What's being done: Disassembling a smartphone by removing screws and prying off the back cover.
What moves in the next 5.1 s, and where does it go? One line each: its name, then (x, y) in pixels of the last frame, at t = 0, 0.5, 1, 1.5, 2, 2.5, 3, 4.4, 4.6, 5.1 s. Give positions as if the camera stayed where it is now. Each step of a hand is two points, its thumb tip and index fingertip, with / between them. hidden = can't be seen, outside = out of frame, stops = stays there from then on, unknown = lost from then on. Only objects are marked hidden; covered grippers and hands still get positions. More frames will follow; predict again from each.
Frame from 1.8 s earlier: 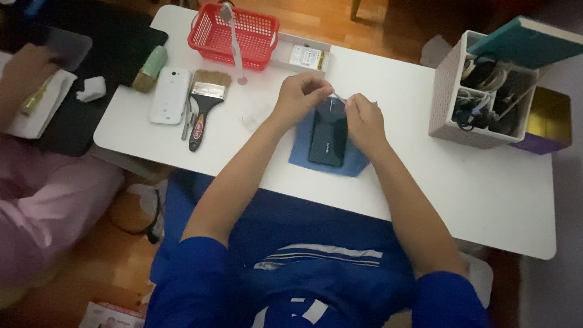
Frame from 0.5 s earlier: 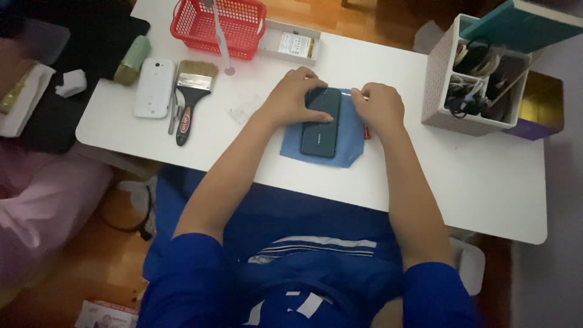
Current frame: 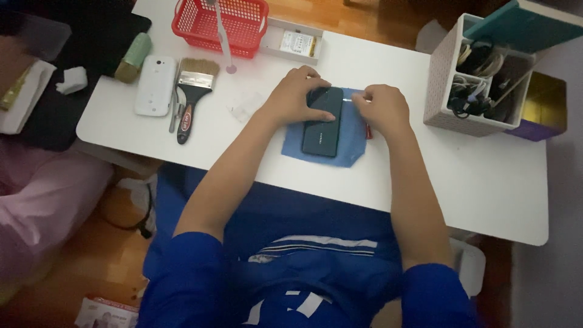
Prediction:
thin metal pry tool: (353, 100) (349, 114) (348, 118) (348, 121) (348, 125) (346, 128) (347, 132) (344, 140) stops
right hand: (356, 96)/(363, 103) (352, 109)/(359, 118) (352, 111)/(359, 118) (350, 117)/(358, 122) (347, 118)/(360, 126) (350, 122)/(358, 130) (353, 126)/(359, 134) (349, 135)/(356, 141) (348, 134)/(364, 142) (346, 135)/(365, 143)

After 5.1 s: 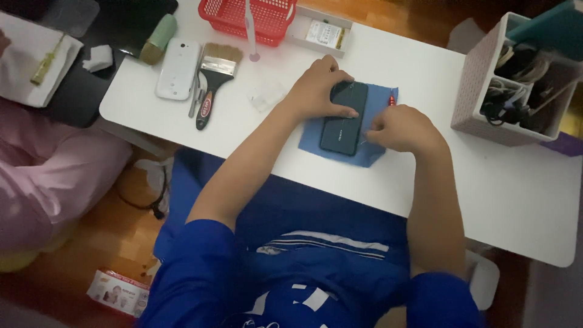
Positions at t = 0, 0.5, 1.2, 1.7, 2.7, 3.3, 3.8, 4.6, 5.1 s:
dark teal phone back cover: (343, 119) (343, 119) (343, 119) (343, 119) (343, 119) (343, 119) (343, 119) (345, 113) (393, 60)
thin metal pry tool: (363, 142) (363, 145) (362, 148) (360, 153) (379, 89) (376, 93) (376, 93) hidden hidden
left hand: (357, 116)/(353, 81) (357, 116)/(354, 81) (357, 116)/(353, 82) (357, 116)/(352, 81) (357, 118)/(352, 76) (356, 117)/(350, 80) (356, 117)/(350, 80) (356, 93)/(347, 73) (342, 61)/(342, 56)
right hand: (368, 134)/(387, 144) (364, 138)/(385, 147) (362, 142)/(383, 150) (358, 155)/(361, 157) (389, 91)/(384, 96) (386, 91)/(380, 101) (386, 93)/(381, 104) (356, 112)/(374, 124) (409, 67)/(404, 84)

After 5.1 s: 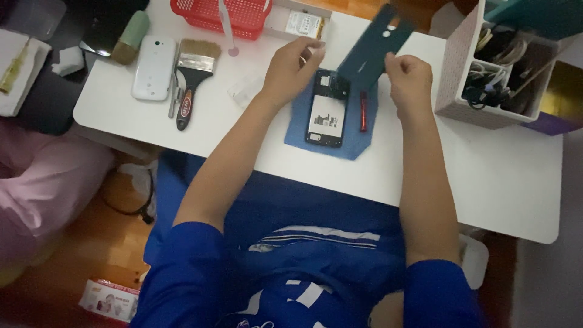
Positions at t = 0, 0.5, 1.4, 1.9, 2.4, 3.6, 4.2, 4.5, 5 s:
dark teal phone back cover: (374, 47) (392, 55) (372, 48) (363, 52) (361, 45) stops
thin metal pry tool: hidden hidden (380, 56) (380, 59) (378, 59) (341, 70) (312, 60) (300, 55) (302, 54)
left hand: (322, 51)/(322, 46) (327, 64)/(321, 61) (328, 65)/(322, 65) (328, 68)/(323, 65) (325, 68)/(323, 69) (340, 70)/(338, 72) (290, 24)/(293, 29) (303, 53)/(307, 53) (295, 71)/(305, 50)
right hand: (390, 54)/(386, 72) (413, 58)/(406, 77) (374, 80)/(380, 72) (372, 74)/(380, 70) (366, 69)/(378, 69) (350, 76)/(337, 67) (373, 75)/(379, 81) (356, 105)/(372, 108) (361, 99)/(374, 108)

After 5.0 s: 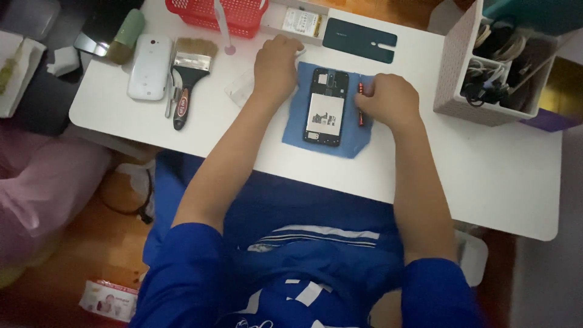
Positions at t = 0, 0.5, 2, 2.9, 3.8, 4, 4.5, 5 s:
black smartphone body: (326, 108) (326, 108) (330, 120) (332, 137) (329, 127) stops
red precision screwdriver: (361, 102) (364, 69) (364, 93) (377, 117) (387, 72) (409, 79) (410, 78) (389, 90)
blue cloth: (329, 111) (329, 111) (331, 123) (330, 141) (325, 138) (324, 138) (323, 131) (322, 128)
small clear plastic tray: (240, 91) (240, 91) (251, 104) (298, 80) (311, 63) stops
left hand: (293, 70)/(302, 49) (299, 58)/(305, 50) (247, 112)/(248, 98) (291, 73)/(279, 61) (325, 100)/(300, 91) (320, 100)/(294, 88) (325, 88)/(300, 82) (322, 94)/(297, 82)
right hand: (359, 97)/(373, 107) (364, 74)/(370, 76) (338, 89)/(359, 79) (352, 113)/(367, 115) (378, 68)/(373, 61) (379, 59)/(384, 58) (387, 53)/(379, 66) (373, 60)/(372, 59)

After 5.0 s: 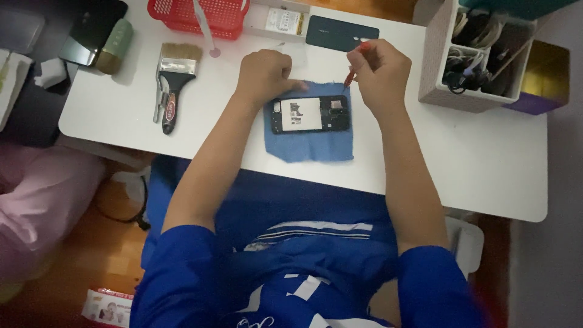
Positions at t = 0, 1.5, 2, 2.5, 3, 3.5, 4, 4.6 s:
left hand: (308, 89)/(283, 79) (303, 79)/(278, 75) (304, 81)/(278, 76) (329, 130)/(321, 92) (323, 128)/(321, 80) (324, 123)/(319, 81) (319, 89)/(310, 72) (303, 78)/(296, 65)
right hand: (353, 51)/(353, 51) (348, 55)/(348, 53) (347, 59)/(349, 33) stops

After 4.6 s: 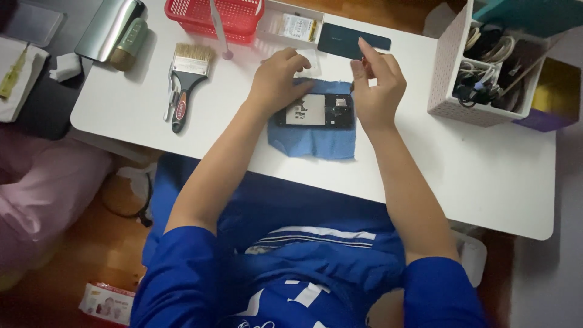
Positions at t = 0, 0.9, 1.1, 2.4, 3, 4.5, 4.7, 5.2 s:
red precision screwdriver: (358, 77) (363, 76) (363, 75) (360, 76) (363, 76) (365, 74) (368, 73) (372, 81)
left hand: (313, 83)/(307, 70) (297, 65)/(294, 59) (298, 65)/(294, 58) (293, 60)/(297, 58) stops
right hand: (356, 59)/(360, 43) (363, 57)/(367, 42) (377, 55)/(373, 37) (364, 57)/(367, 39) (364, 59)/(373, 40) (380, 58)/(378, 37) (384, 57)/(382, 36) (359, 85)/(358, 86)

